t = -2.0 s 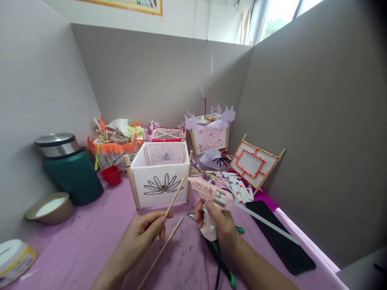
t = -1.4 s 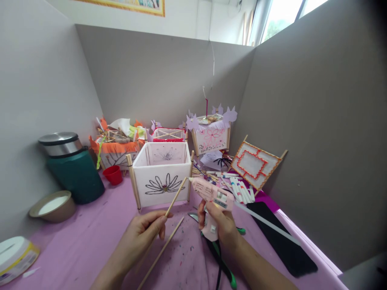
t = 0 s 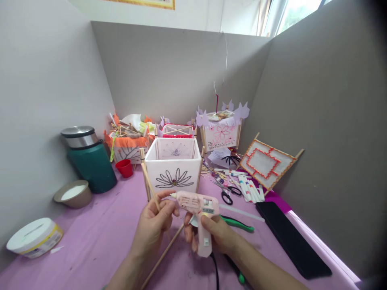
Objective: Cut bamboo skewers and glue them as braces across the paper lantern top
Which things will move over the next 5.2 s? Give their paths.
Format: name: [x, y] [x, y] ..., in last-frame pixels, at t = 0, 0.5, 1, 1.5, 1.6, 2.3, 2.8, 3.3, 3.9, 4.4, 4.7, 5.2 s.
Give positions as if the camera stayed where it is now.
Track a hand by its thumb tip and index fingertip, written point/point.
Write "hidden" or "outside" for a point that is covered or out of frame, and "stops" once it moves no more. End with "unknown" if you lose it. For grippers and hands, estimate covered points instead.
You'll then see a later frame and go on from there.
pink hot glue gun: [200, 209] [220, 198] [222, 197] [221, 197] [221, 197] [221, 198] [220, 198] [216, 202] [198, 218] stops
bamboo skewer: [157, 202] [177, 198] [179, 199] [179, 200] [179, 200] [178, 200] [177, 200] [166, 197] [125, 195] stops
left hand: [173, 199]/[172, 194] [176, 201]/[178, 210] [178, 203]/[179, 212] [177, 203]/[179, 212] [177, 203]/[179, 212] [176, 202]/[178, 211] [175, 202]/[178, 211] [164, 197]/[167, 202] [121, 191]/[125, 192] stops
right hand: [202, 215]/[186, 222] [216, 200]/[204, 208] [214, 199]/[207, 213] [214, 199]/[208, 213] [214, 199]/[208, 214] [214, 199]/[209, 213] [212, 200]/[207, 215] [207, 206]/[203, 221] [192, 229]/[200, 248] [191, 228]/[202, 249] [191, 227]/[201, 247] [191, 226]/[202, 245]

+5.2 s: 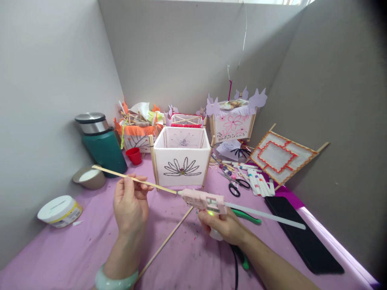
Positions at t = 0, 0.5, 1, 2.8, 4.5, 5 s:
pink hot glue gun: [205, 204] [205, 204] [206, 202] [119, 221] [125, 203] [125, 203]
bamboo skewer: [136, 180] [137, 179] [137, 179] hidden [184, 125] [185, 132]
right hand: [198, 213]/[208, 231] [198, 213]/[208, 232] [199, 210]/[209, 230] [125, 234]/[130, 215] [209, 163]/[206, 161] [209, 163]/[206, 160]

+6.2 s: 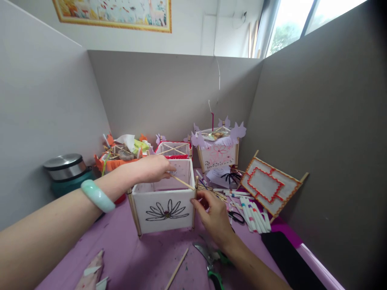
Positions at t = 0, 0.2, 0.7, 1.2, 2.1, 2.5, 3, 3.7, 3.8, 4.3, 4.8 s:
bamboo skewer: [173, 176] [179, 180] [180, 179] [170, 168] [173, 172] [169, 176] [165, 177] stops
left hand: [169, 175]/[173, 177] [176, 178]/[179, 182] [175, 177]/[176, 182] [169, 168]/[173, 171] [145, 155]/[154, 148] [128, 175]/[139, 179] [140, 172]/[144, 180] [162, 182]/[160, 187] stops
right hand: [194, 200]/[193, 199] [194, 199]/[193, 199] [194, 199]/[194, 199] [195, 200]/[194, 199] [180, 170]/[180, 175] [179, 172]/[179, 175] [177, 172]/[176, 177] [175, 172]/[171, 173] [178, 156]/[175, 157] [190, 158]/[186, 158] [190, 160]/[191, 162]

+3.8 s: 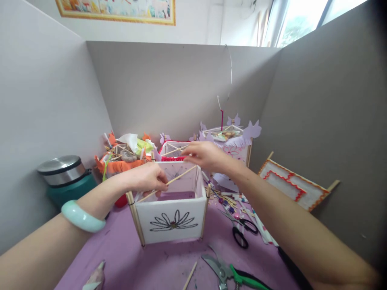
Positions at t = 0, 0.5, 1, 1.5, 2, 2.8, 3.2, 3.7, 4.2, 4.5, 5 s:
left hand: [168, 189]/[165, 195] [168, 188]/[167, 194] [168, 189]/[167, 194] [168, 189]/[167, 195] [167, 188]/[166, 194] [166, 188]/[167, 184] [141, 182]/[150, 180] [140, 209]/[154, 195] [143, 209]/[154, 202] stops
right hand: [185, 160]/[182, 160] [198, 161]/[193, 160] [198, 162]/[198, 164] [197, 162]/[198, 164] [197, 162]/[197, 164] [181, 179]/[177, 182] [180, 178]/[177, 183] [180, 178]/[178, 183] [202, 152]/[199, 156] [198, 162]/[195, 164] [197, 163]/[194, 165]

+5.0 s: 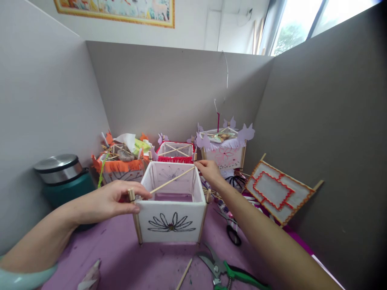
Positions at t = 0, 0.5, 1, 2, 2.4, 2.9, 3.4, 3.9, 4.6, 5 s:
right hand: [194, 163]/[192, 165] [194, 162]/[192, 165] [194, 163]/[191, 166] [193, 155]/[192, 159] [185, 170]/[183, 171] [179, 178]/[175, 181] [179, 178]/[175, 181] [179, 177]/[175, 180] [200, 159]/[196, 161] [194, 164]/[190, 166]

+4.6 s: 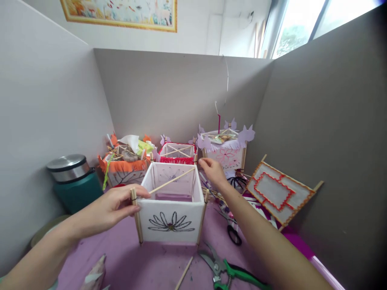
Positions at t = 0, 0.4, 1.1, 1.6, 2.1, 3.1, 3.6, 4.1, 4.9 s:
bamboo skewer: [184, 273] [184, 273] [184, 273] [184, 273] [184, 273] outside outside [178, 145] [178, 177]
left hand: [140, 204]/[151, 198] [140, 203]/[150, 199] [136, 206]/[144, 195] [136, 204]/[137, 205] [136, 205]/[139, 197] unknown
right hand: [201, 160]/[198, 161] [195, 165]/[191, 167] [196, 164]/[193, 164] [196, 165]/[194, 163] [198, 165]/[198, 161] outside outside [178, 154]/[180, 156] [176, 179]/[178, 182]

